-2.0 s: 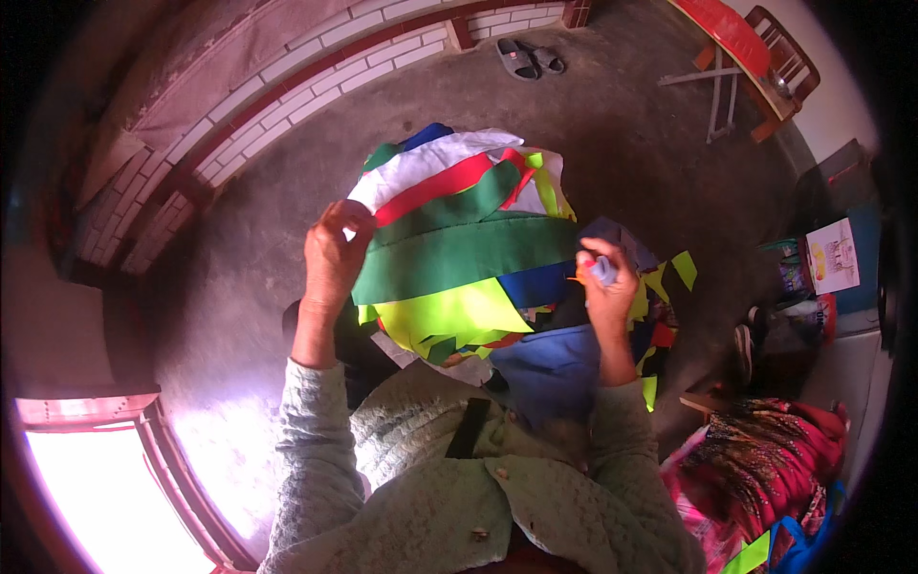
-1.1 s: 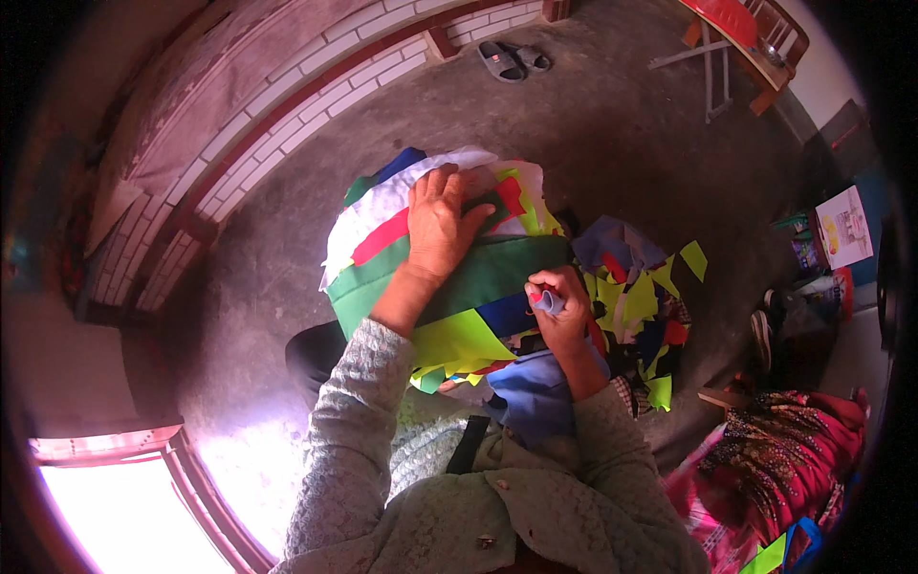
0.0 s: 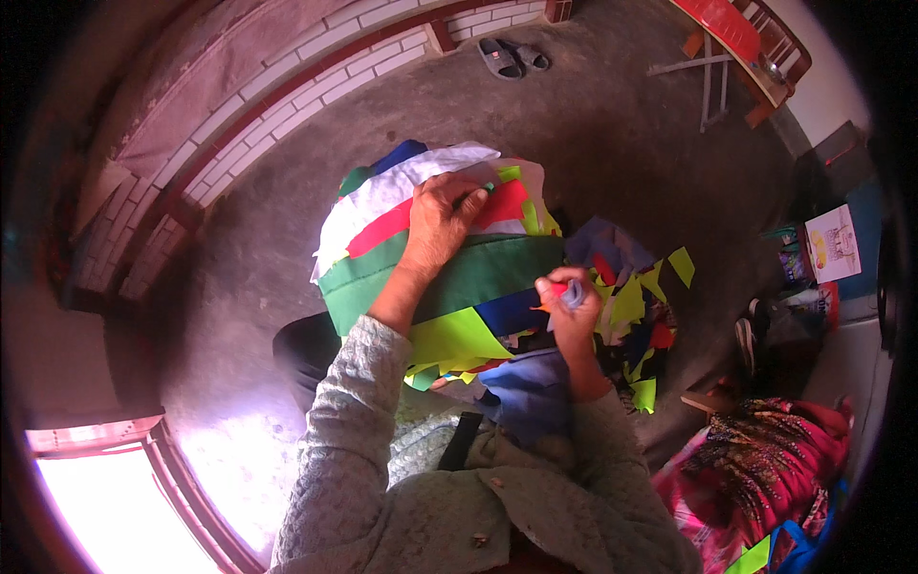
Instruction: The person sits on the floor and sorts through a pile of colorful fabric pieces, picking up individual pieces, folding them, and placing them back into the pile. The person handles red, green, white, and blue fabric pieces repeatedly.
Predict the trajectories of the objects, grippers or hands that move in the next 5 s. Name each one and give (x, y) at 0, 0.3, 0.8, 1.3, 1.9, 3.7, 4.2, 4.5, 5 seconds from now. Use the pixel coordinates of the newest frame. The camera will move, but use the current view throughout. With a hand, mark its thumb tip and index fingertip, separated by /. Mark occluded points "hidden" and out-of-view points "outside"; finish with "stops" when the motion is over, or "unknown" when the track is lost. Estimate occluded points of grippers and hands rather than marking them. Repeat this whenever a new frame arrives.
small red fabric piece: (558, 290) (556, 274) (551, 240) (544, 198) (477, 178) stops
orange fabric piece: (541, 307) (549, 289) (564, 253) (581, 207) (529, 212) hidden (572, 255) (503, 261) (510, 207)
pale lavender fabric piece: (574, 294) (552, 219) (552, 196) (605, 193) (544, 190) hidden (569, 307) (570, 300) (569, 300)
left hand: (483, 197)/(478, 191) (476, 188)/(472, 188) (482, 189)/(478, 189) (502, 212)/(497, 204) (457, 190)/(456, 174) (570, 299)/(579, 278) (558, 273)/(551, 268) (467, 227)/(469, 228) (470, 160)/(483, 154)
right hand: (539, 283)/(552, 281) (536, 223)/(538, 202) (537, 199)/(539, 186) (573, 160)/(568, 151) (514, 177)/(523, 176) (594, 262)/(574, 243) (595, 263)/(575, 243) (590, 262)/(573, 245) (587, 262)/(574, 248)

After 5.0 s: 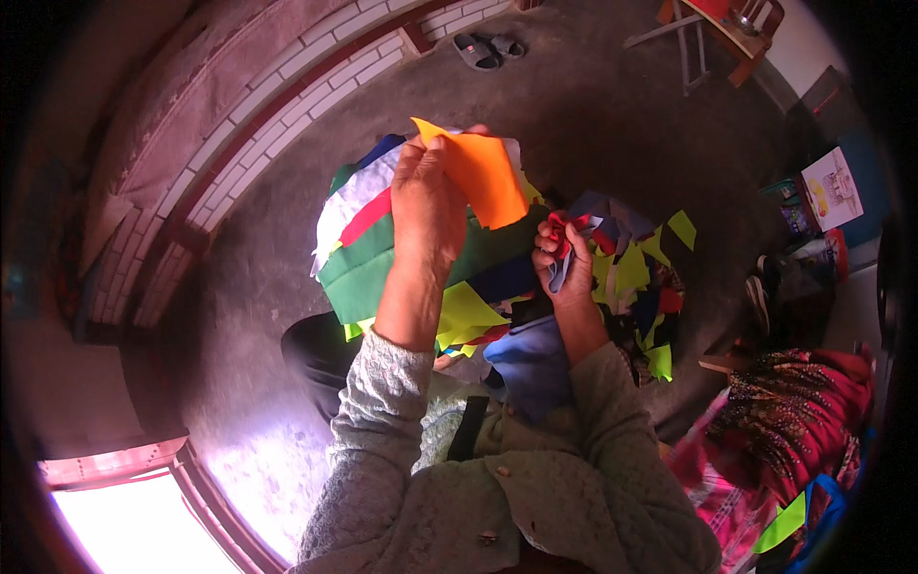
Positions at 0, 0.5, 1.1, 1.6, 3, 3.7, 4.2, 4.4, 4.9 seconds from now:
orange fabric piece: (480, 175) (471, 198) (440, 195) (438, 198) (467, 202) stops
large red fabric piece: (559, 230) (557, 229) (558, 228) (559, 231) (509, 276) (488, 272) (488, 266) (487, 264) (354, 175)
pale lavender fabric piece: (562, 265) (561, 263) (560, 265) (563, 266) (543, 291) (543, 292) (551, 283) (553, 281) (576, 267)
left hand: (437, 138)/(448, 132) (393, 180)/(370, 164) (519, 192)/(515, 172) (520, 187)/(513, 182) (487, 277)/(487, 262) (448, 255)/(458, 262) (441, 261)/(451, 261) (436, 260)/(451, 259) (365, 205)/(365, 197)
right hand: (574, 226)/(559, 215) (573, 224)/(555, 215) (570, 225)/(554, 215) (575, 224)/(559, 214) (532, 263)/(503, 251) (527, 265)/(520, 259) (536, 263)/(535, 250) (539, 259)/(539, 249) (567, 248)/(563, 243)

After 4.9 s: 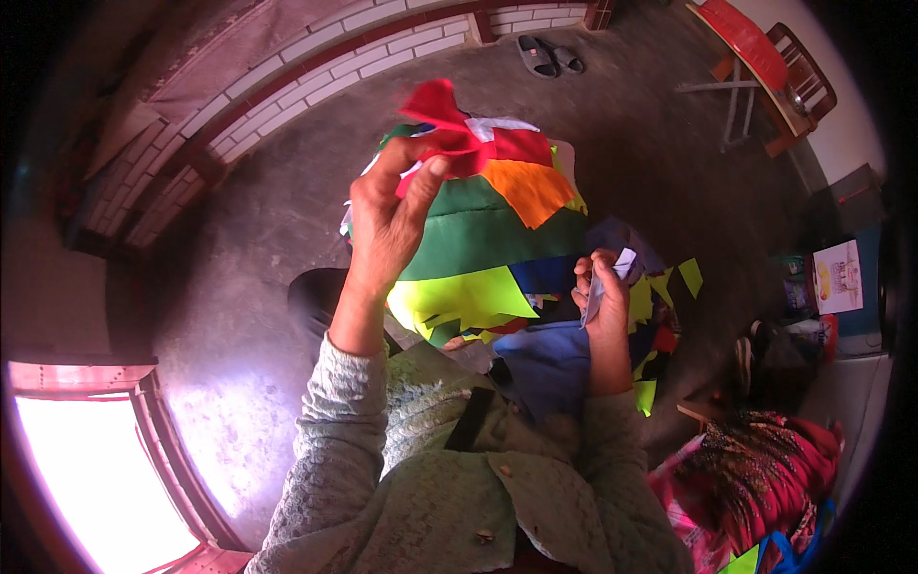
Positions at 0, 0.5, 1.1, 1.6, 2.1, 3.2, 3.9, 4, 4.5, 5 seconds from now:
large red fabric piece: (440, 129) (473, 150) (440, 178) (445, 173) (442, 179) (437, 186) stops
pale lavender fabric piece: (605, 281) (591, 288) (589, 289) (587, 289) (589, 289) (582, 312) (550, 297) (544, 296) (532, 289) (533, 276)
left hand: (446, 161)/(443, 155) (435, 112)/(447, 119) (394, 188)/(389, 188) (408, 184)/(406, 153) (393, 201)/(398, 158) (563, 343)/(557, 308) (516, 286)/(517, 284) (506, 278)/(507, 275) (479, 267)/(486, 253) (486, 270)/(485, 245)
right hand: (601, 261)/(598, 256) (583, 266)/(583, 263) (579, 266)/(580, 262) (580, 264)/(581, 262) (580, 265)/(581, 262) (620, 278)/(579, 258) (558, 309)/(554, 260) (548, 318)/(552, 263) (575, 293)/(567, 277) (579, 272)/(567, 263)

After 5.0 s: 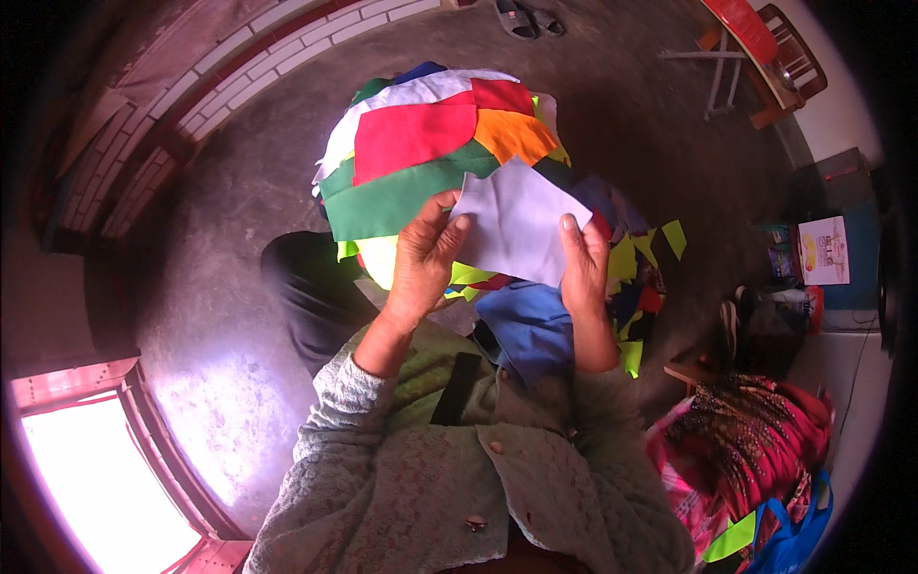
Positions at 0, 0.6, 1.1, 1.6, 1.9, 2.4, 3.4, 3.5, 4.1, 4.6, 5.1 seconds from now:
pale lavender fabric piece: (518, 221) (485, 193) (468, 225) stops
left hand: (466, 222)/(464, 196) (456, 216)/(453, 178) (477, 222)/(461, 177) (477, 228)/(458, 184) (477, 229)/(459, 185) (466, 224)/(455, 176) (522, 149)/(515, 117) stops
right hand: (565, 223)/(551, 215) (496, 210)/(518, 157) (474, 225)/(486, 176) (474, 229)/(486, 181) (475, 230)/(486, 184) (472, 226)/(482, 178) (474, 234)/(486, 195) stops

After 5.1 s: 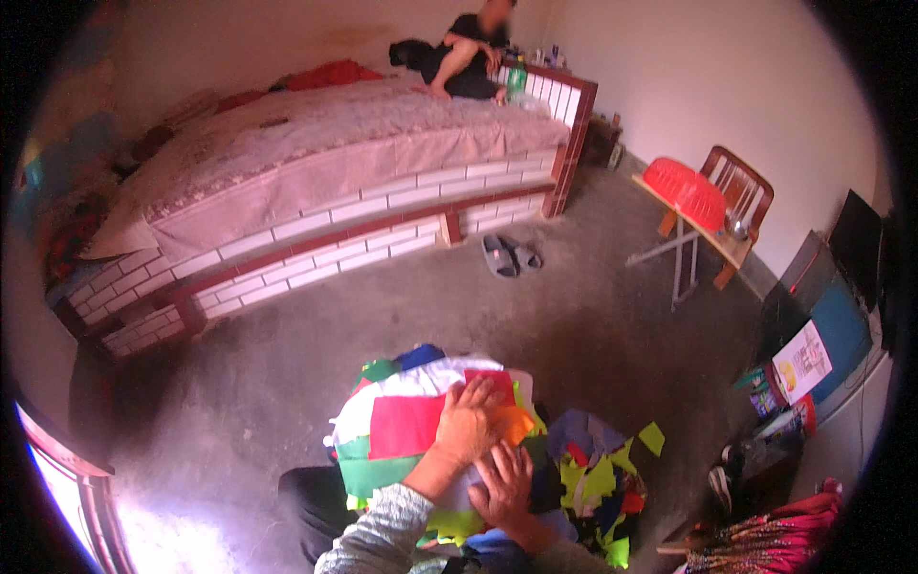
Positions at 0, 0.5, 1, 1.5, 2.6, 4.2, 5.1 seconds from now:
right hand: (466, 487)/(476, 458) (467, 487)/(477, 458) (466, 488)/(476, 458) (469, 486)/(478, 457) (469, 486)/(479, 456) (523, 493)/(539, 465) (554, 513)/(549, 512)

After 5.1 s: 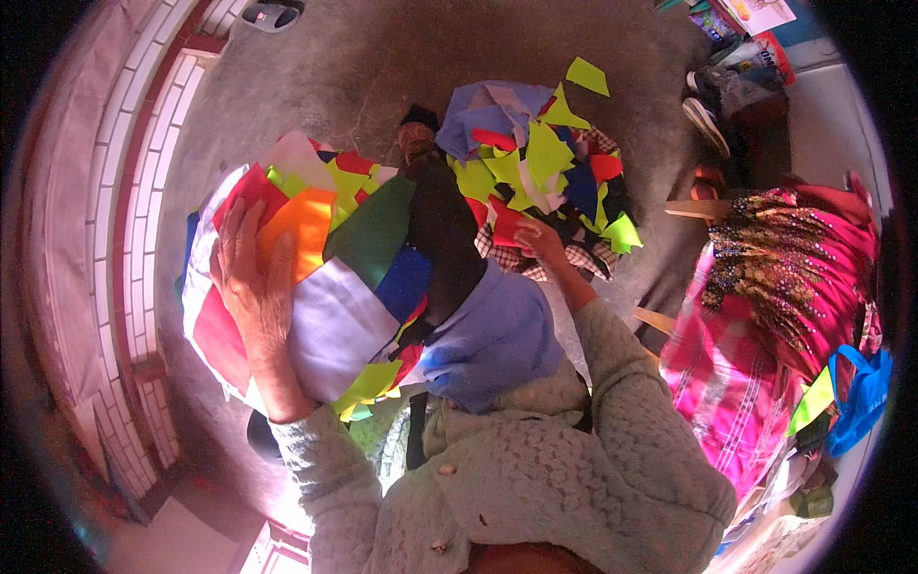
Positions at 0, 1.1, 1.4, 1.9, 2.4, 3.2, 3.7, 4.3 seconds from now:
bunch of neon and grey fabric scraps: (538, 169) (533, 167) (550, 175) (608, 161) (630, 112) (264, 352) (256, 356) (252, 361)
left hand: (285, 235)/(260, 204) (285, 248)/(255, 216) (284, 243)/(258, 208) (288, 226)/(261, 198) (290, 209)/(258, 182) (207, 389)/(207, 363) (246, 374)/(238, 367) (268, 370)/(257, 375)
right hand: (516, 229)/(513, 226) (545, 187)/(551, 171) (571, 192)/(573, 186) (643, 166)/(636, 159) (674, 127)/(659, 96) (332, 343)/(302, 346) (329, 355)/(291, 346) (326, 366)/(284, 343)

